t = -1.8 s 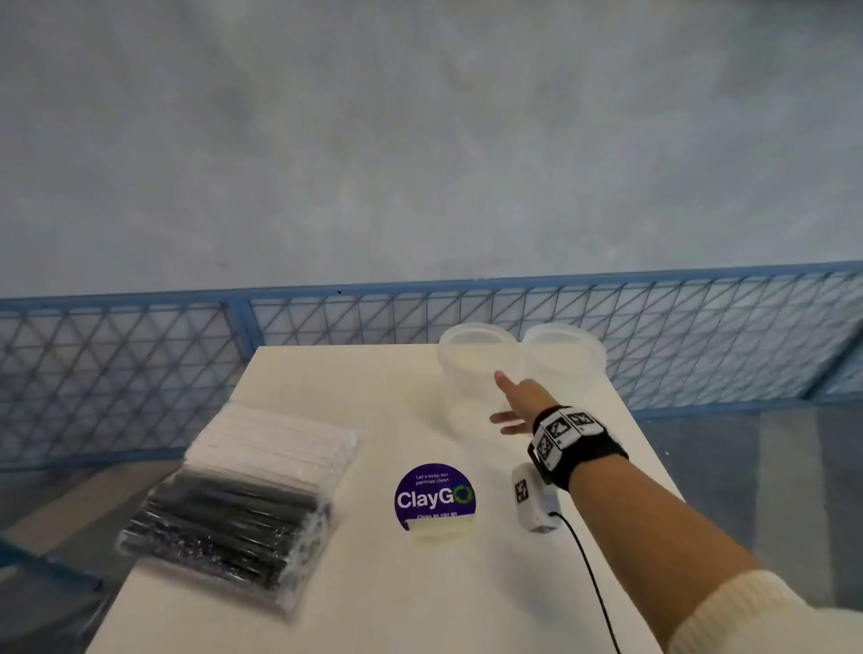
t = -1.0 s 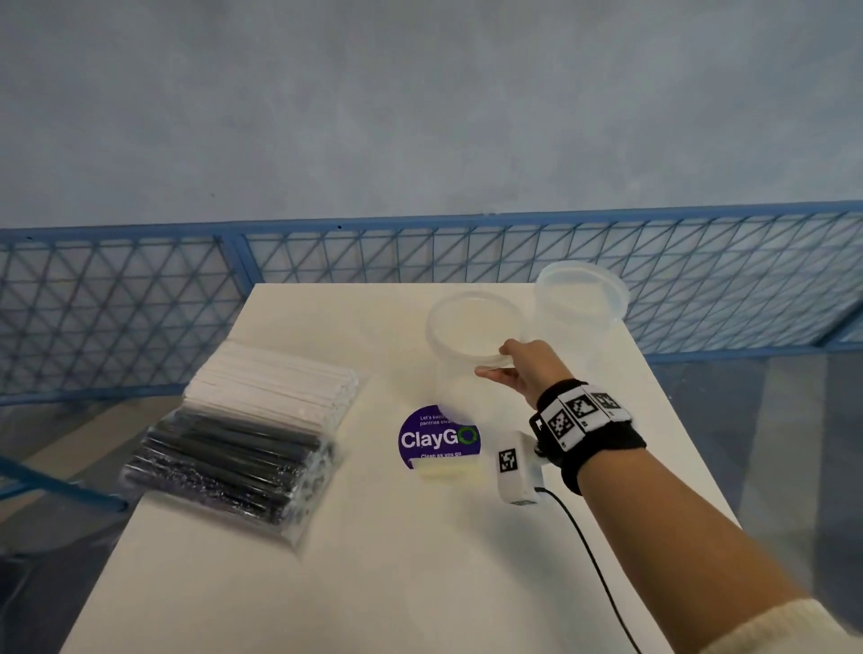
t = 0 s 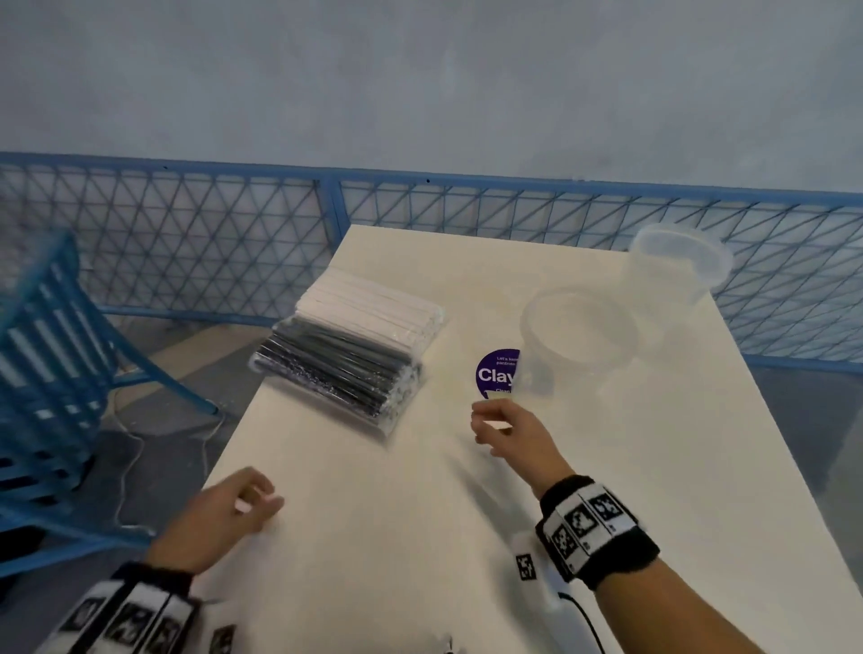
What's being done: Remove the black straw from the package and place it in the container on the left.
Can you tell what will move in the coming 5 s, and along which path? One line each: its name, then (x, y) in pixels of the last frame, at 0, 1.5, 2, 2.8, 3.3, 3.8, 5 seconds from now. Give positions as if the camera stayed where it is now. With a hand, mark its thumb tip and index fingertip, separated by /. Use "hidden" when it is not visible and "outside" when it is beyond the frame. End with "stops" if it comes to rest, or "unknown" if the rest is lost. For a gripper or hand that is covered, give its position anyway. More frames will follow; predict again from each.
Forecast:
clear plastic package of black straws: (337, 371) (455, 383) (511, 458) (498, 456) (495, 440) (493, 416) (490, 410)

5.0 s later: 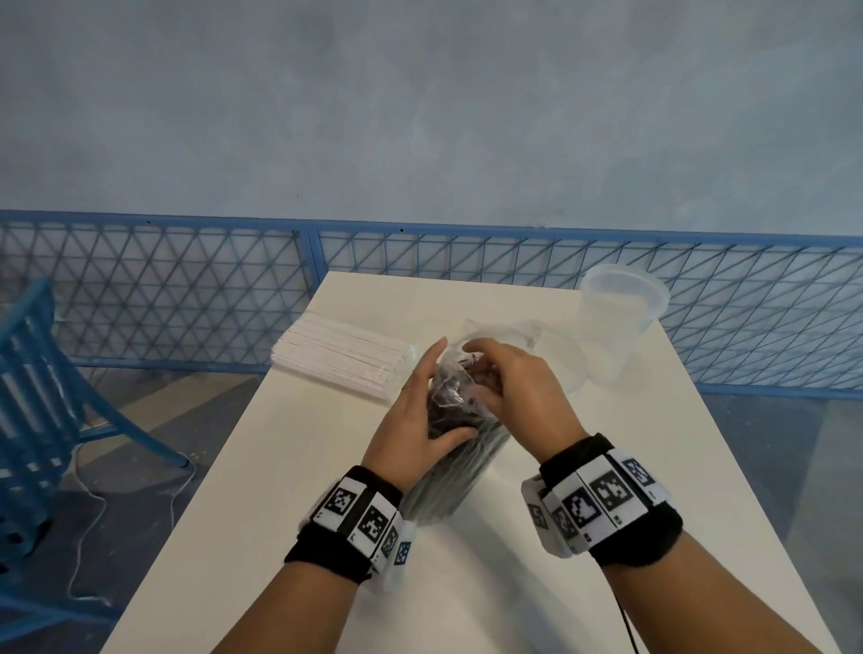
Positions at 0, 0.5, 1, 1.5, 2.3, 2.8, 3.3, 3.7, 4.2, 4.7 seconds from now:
clear plastic package of black straws: (452, 438) (463, 428) (457, 432) (446, 426) (456, 419) (453, 412) (437, 402) (452, 406) (430, 409) (427, 414)
bunch of black straws: hidden hidden (492, 341) (482, 340) (529, 286) (578, 291) (667, 277) (535, 357) stops
left hand: (478, 431)/(448, 339) (484, 433)/(463, 353) (464, 440)/(448, 348) (484, 422)/(449, 339) (494, 398)/(456, 339) (481, 392)/(443, 336) (455, 373)/(420, 324) (469, 383)/(437, 325) (462, 403)/(434, 338) (450, 398)/(419, 346)
right hand: (467, 388)/(461, 354) (477, 369)/(473, 365) (516, 290)/(526, 277) (446, 335)/(459, 338) (495, 280)/(501, 279) (550, 273)/(550, 282) (626, 264)/(641, 267) (540, 289)/(585, 264) (468, 358)/(463, 335) (446, 377)/(453, 336)

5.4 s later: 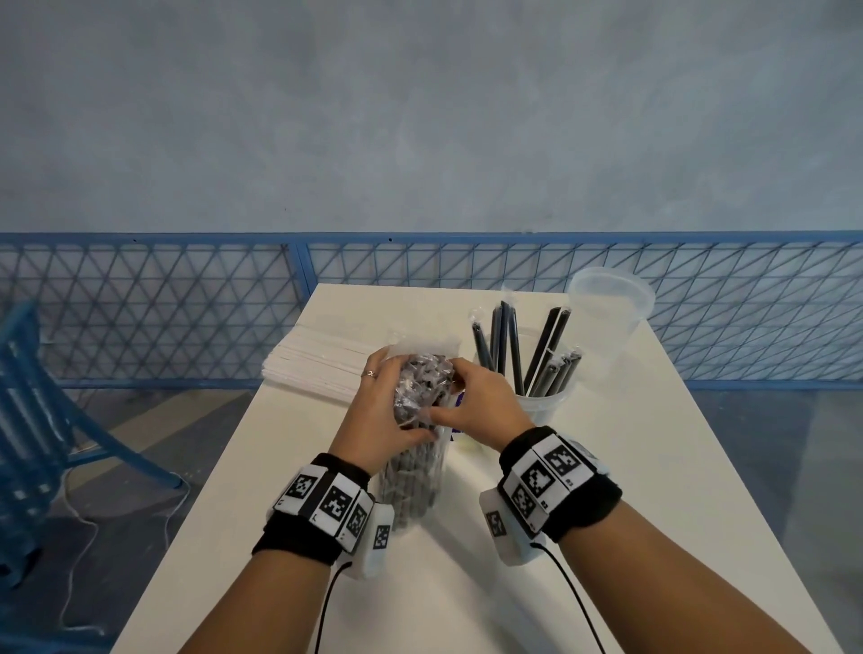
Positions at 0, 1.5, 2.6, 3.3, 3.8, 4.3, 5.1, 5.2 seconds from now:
bunch of black straws: hidden (530, 317) (532, 364) hidden hidden hidden hidden hidden
left hand: (436, 434)/(413, 355) (439, 421)/(427, 356) (426, 402)/(412, 351) (430, 417)/(416, 349) (435, 421)/(422, 346) (443, 427)/(422, 348) (442, 433)/(427, 357) (443, 439)/(428, 358)
right hand: (417, 410)/(433, 371) (498, 312)/(507, 305) (539, 313)/(573, 290) (440, 369)/(446, 340) (436, 378)/(435, 341) (441, 409)/(440, 349) (419, 416)/(421, 379) (420, 419)/(418, 376)

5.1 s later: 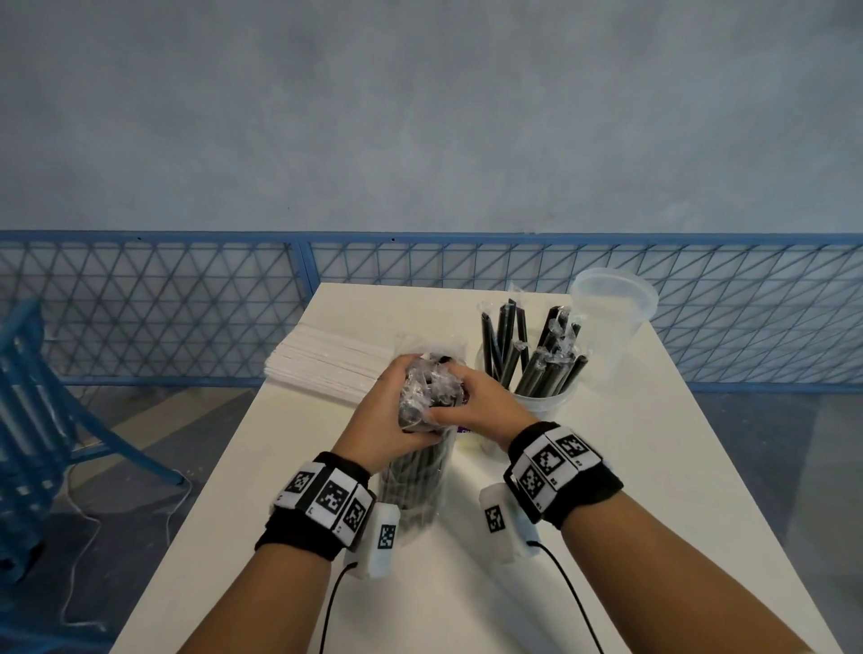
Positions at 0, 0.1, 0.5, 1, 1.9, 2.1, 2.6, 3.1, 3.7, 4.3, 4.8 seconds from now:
clear plastic package of black straws: (421, 438) (422, 439) (424, 434) (425, 440) (435, 451) (437, 452) (435, 457) (421, 438) (439, 419) stops
bunch of black straws: hidden hidden (461, 382) (467, 371) (474, 367) (494, 346) (529, 308) (584, 313) (568, 322) (527, 353) (531, 357)
left hand: (444, 433)/(429, 357) (445, 439)/(431, 358) (444, 433)/(426, 354) (444, 425)/(430, 373) (443, 393)/(451, 375) (446, 388)/(450, 378) (429, 378)/(435, 385) (398, 369)/(405, 362) (413, 363)/(419, 349) (413, 368)/(421, 352) (416, 370)/(423, 352)
right hand: (421, 415)/(423, 379) (422, 419)/(421, 376) (439, 369)/(452, 347) (440, 374)/(458, 336) (449, 382)/(442, 341) (465, 340)/(474, 323) (527, 267)/(540, 260) (601, 270)/(616, 271) (539, 298)/(592, 269) (504, 352)/(525, 316) (542, 345)/(535, 317)

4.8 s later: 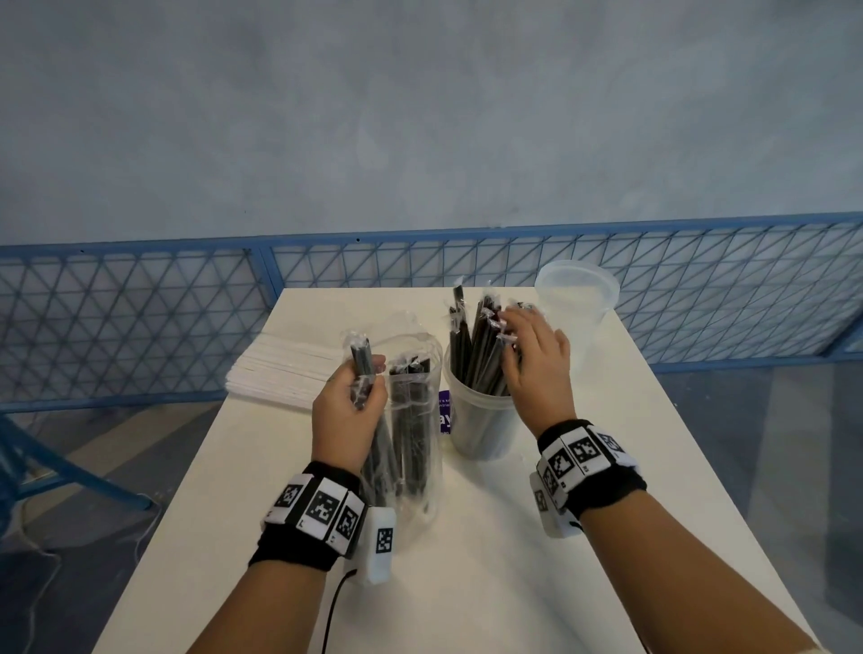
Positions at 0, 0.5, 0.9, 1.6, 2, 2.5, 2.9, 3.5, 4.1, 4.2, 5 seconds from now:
clear plastic package of black straws: (405, 429) (405, 448) (399, 459) (399, 455) (392, 459) (392, 462) (389, 454) (377, 448) (390, 443) (389, 443) (407, 440)
bunch of black straws: hidden hidden hidden hidden (430, 403) (471, 365) (500, 341) (604, 288) (507, 337) (507, 336) (510, 350)
left hand: (380, 377)/(386, 359) (398, 392)/(401, 365) (405, 401)/(402, 377) (440, 432)/(411, 366) (424, 441)/(410, 387) (419, 456)/(419, 425) (414, 438)/(414, 407) (385, 412)/(370, 389) (403, 411)/(388, 386) (404, 410)/(389, 385) (415, 406)/(397, 381)
right hand: (506, 343)/(498, 315) (420, 374)/(424, 354) (421, 415)/(406, 383) (385, 425)/(390, 380) (414, 382)/(421, 363) (474, 313)/(479, 307) (476, 322)/(484, 315) (582, 258)/(609, 252) (483, 330)/(494, 316) (483, 332)/(492, 321) (491, 336)/(537, 288)

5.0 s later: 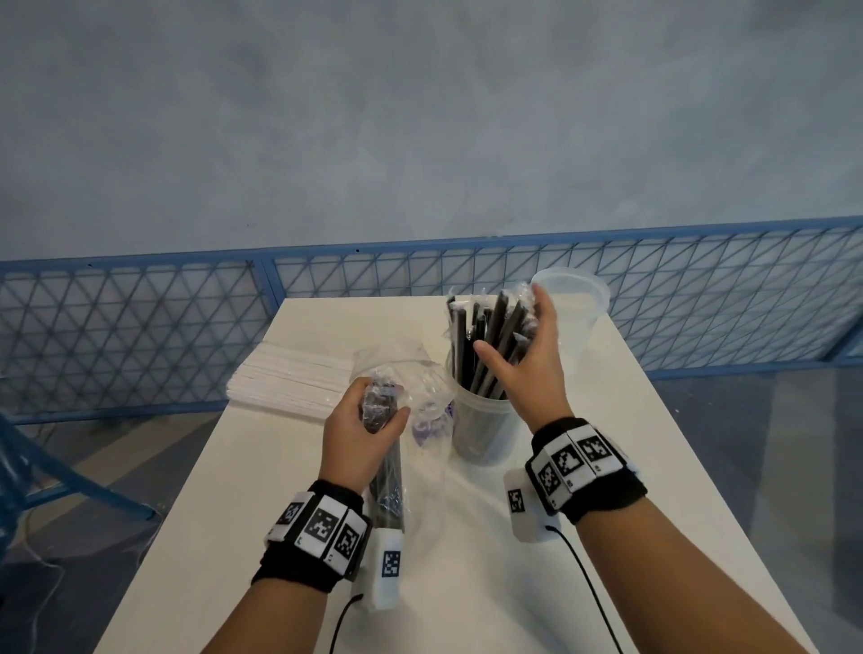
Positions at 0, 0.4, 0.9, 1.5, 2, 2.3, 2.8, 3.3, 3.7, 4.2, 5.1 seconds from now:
clear plastic package of black straws: (399, 442) (408, 454) (437, 447) (423, 453) (429, 456) (430, 451) (429, 467) (437, 470) (438, 467) (418, 472) (409, 467)
bunch of black straws: hidden hidden hidden (475, 422) (507, 391) (499, 388) (470, 421) (533, 372) (508, 379) (596, 276) (501, 349)
left hand: (406, 409)/(389, 385) (425, 418)/(409, 392) (473, 478)/(451, 387) (448, 471)/(424, 401) (449, 456)/(433, 393) (461, 446)/(441, 380) (455, 466)/(442, 397) (442, 459)/(445, 407) (446, 442)/(451, 414) (399, 432)/(399, 405) (392, 418)/(379, 390)
right hand: (479, 340)/(523, 293) (447, 392)/(432, 386) (417, 466)/(425, 405) (488, 380)/(485, 386) (507, 351)/(512, 357) (459, 398)/(457, 391) (446, 458)/(443, 437) (502, 355)/(506, 356) (467, 382)/(463, 385) (545, 272)/(551, 268) (465, 363)/(511, 319)

